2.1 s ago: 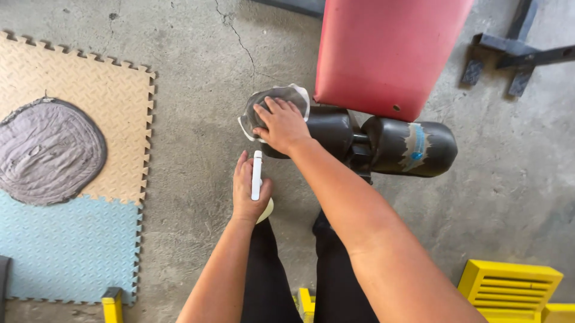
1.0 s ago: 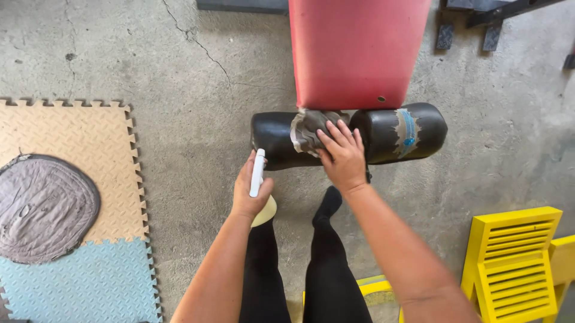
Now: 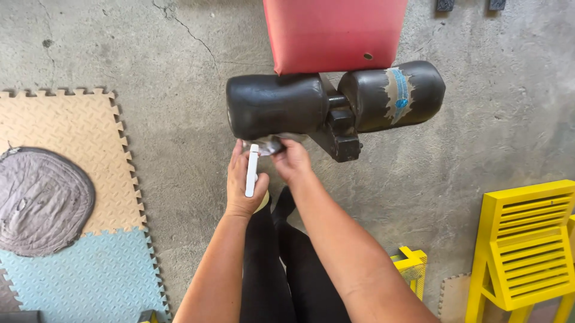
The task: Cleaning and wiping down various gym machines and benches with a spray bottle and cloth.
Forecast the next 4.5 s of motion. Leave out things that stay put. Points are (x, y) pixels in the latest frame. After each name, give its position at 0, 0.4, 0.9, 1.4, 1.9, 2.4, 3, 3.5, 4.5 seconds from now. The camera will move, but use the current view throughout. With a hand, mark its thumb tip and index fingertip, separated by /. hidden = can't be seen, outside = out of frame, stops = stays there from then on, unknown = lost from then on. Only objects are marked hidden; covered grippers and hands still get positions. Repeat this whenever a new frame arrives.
yellow spray bottle with white nozzle: (254, 186) (267, 174) (285, 130) (335, 94) (311, 112) (299, 91) (257, 73) (268, 52) (347, 57)
round gray cleaning cloth: (270, 144) (366, 72) (298, 36) (389, 17) (307, 47) (315, 43) (270, 11) outside (385, 34)
left hand: (260, 173)/(256, 155) (276, 160)/(273, 135) (303, 114)/(295, 93) (345, 64)/(338, 66) (314, 94)/(300, 77) (301, 66)/(282, 47) (269, 56)/(248, 32) (285, 42)/(266, 8) (356, 42)/(348, 17)
right hand: (281, 138)/(276, 134) (364, 92)/(371, 70) (297, 71)/(286, 54) (386, 47)/(385, 29) (318, 66)/(309, 56) (317, 69)/(305, 59) (277, 64)/(268, 37) outside (364, 79)/(368, 34)

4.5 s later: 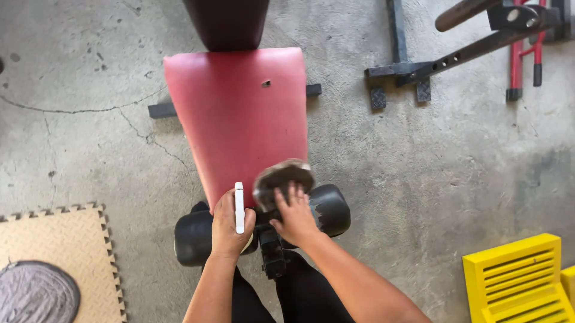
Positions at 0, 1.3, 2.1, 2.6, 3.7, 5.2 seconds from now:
yellow spray bottle with white nozzle: (240, 222) (196, 190) (203, 178) (217, 160) (212, 173) outside
round gray cleaning cloth: (283, 184) (229, 147) (222, 62) (205, 90) (179, 65) hidden
left hand: (246, 209)/(239, 192) (205, 172)/(201, 163) (209, 164)/(200, 146) (223, 145)/(217, 137) (216, 157)/(212, 139) outside
right hand: (270, 218)/(269, 186) (219, 176)/(216, 154) (220, 81)/(218, 60) (212, 110)/(209, 91) (177, 91)/(169, 71) unknown

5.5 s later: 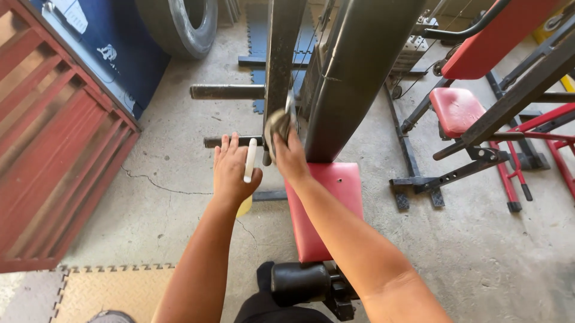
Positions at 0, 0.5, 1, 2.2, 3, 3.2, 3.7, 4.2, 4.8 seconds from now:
yellow spray bottle with white nozzle: (245, 179) (241, 181) (228, 178) (173, 170) (184, 173) (186, 172) (182, 166) (172, 162) (203, 136)
round gray cleaning cloth: (280, 127) (270, 198) (266, 147) (235, 137) (246, 165) (246, 155) (207, 93) (235, 112) (262, 84)
left hand: (255, 168)/(248, 151) (251, 167)/(244, 156) (242, 172)/(240, 149) (182, 165)/(190, 144) (195, 168)/(204, 149) (197, 168)/(205, 147) (196, 156)/(203, 130) (185, 156)/(195, 134) (221, 127)/(226, 95)
right hand: (275, 136)/(282, 121) (278, 188)/(276, 171) (262, 159)/(273, 146) (240, 160)/(234, 128) (255, 161)/(251, 151) (256, 145)/(247, 138) (200, 113)/(192, 65) (239, 147)/(228, 109) (247, 113)/(269, 82)

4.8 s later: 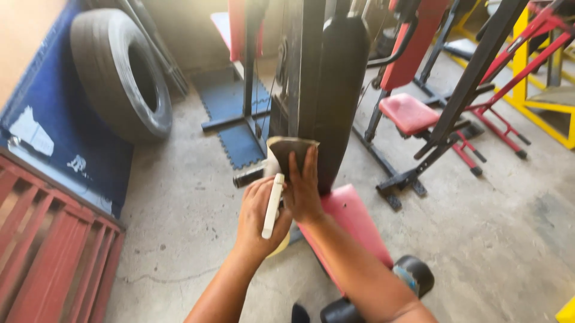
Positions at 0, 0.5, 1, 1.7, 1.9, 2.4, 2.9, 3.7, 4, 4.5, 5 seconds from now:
yellow spray bottle with white nozzle: (274, 221) (272, 204) (277, 202) (289, 215) (288, 208) (291, 205) (288, 208) (328, 198) (362, 141) (349, 101) (342, 87)
round gray cleaning cloth: (289, 158) (291, 70) (296, 139) (301, 197) (303, 186) (305, 182) (318, 193) (359, 159) (374, 147) (381, 56) (366, 35)
left hand: (284, 208)/(283, 181) (277, 196)/(279, 169) (282, 193)/(285, 165) (298, 204)/(296, 181) (299, 197)/(296, 172) (302, 194)/(295, 170) (298, 194)/(296, 171) (344, 183)/(344, 160) (376, 122)/(369, 109) (358, 79)/(349, 75) (347, 63)/(342, 65)
right hand: (285, 185)/(294, 154) (285, 69)/(315, 31) unknown

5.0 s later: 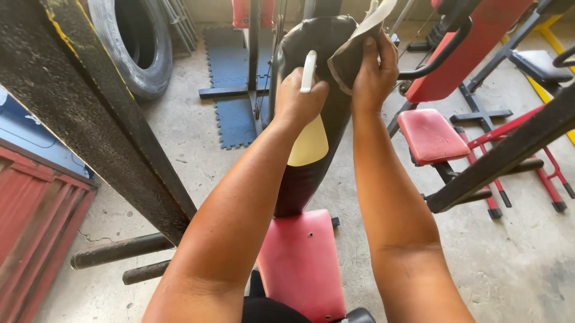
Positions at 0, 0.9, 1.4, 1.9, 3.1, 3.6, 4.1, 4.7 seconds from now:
yellow spray bottle with white nozzle: (307, 117) (282, 162) (268, 179) (267, 185) (270, 183) (278, 183) (302, 167) (290, 187)
round gray cleaning cloth: (359, 47) (287, 66) (276, 111) hidden (312, 146) (313, 159) (322, 130) (336, 91)
left hand: (320, 85)/(314, 83) (284, 141)/(276, 125) (267, 155)/(257, 143) (267, 162)/(256, 151) (271, 163)/(261, 150) (283, 165)/(277, 155) (308, 154)/(302, 135) (294, 175)/(290, 159)
right hand: (371, 41)/(376, 27) (273, 94)/(273, 69) (265, 133)/(259, 118) unknown

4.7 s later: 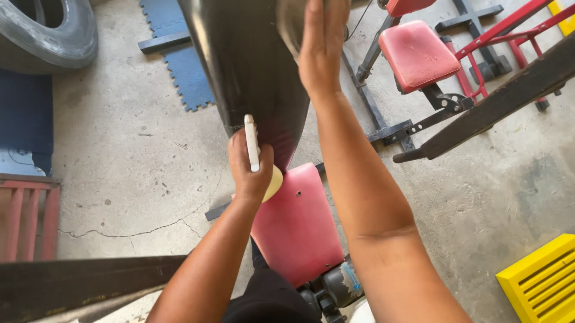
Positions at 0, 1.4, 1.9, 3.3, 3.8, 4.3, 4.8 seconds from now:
yellow spray bottle with white nozzle: (261, 164) (231, 224) (226, 227) (253, 212) (258, 226) (264, 225) (264, 222)
round gray cleaning cloth: (296, 24) (229, 104) (269, 178) (266, 107) (266, 175) (241, 150) (261, 162)
left hand: (263, 148)/(254, 129) (235, 210)/(227, 193) (230, 211)/(223, 194) (255, 200)/(247, 189) (260, 214)/(251, 206) (265, 218)/(258, 206) (267, 216)/(259, 204)
right hand: (306, 27)/(320, 4) (230, 133)/(213, 116) (260, 193)/(256, 174) (261, 122)/(275, 109) (260, 185)/(253, 181) (232, 165)/(227, 157) (259, 172)/(251, 169)

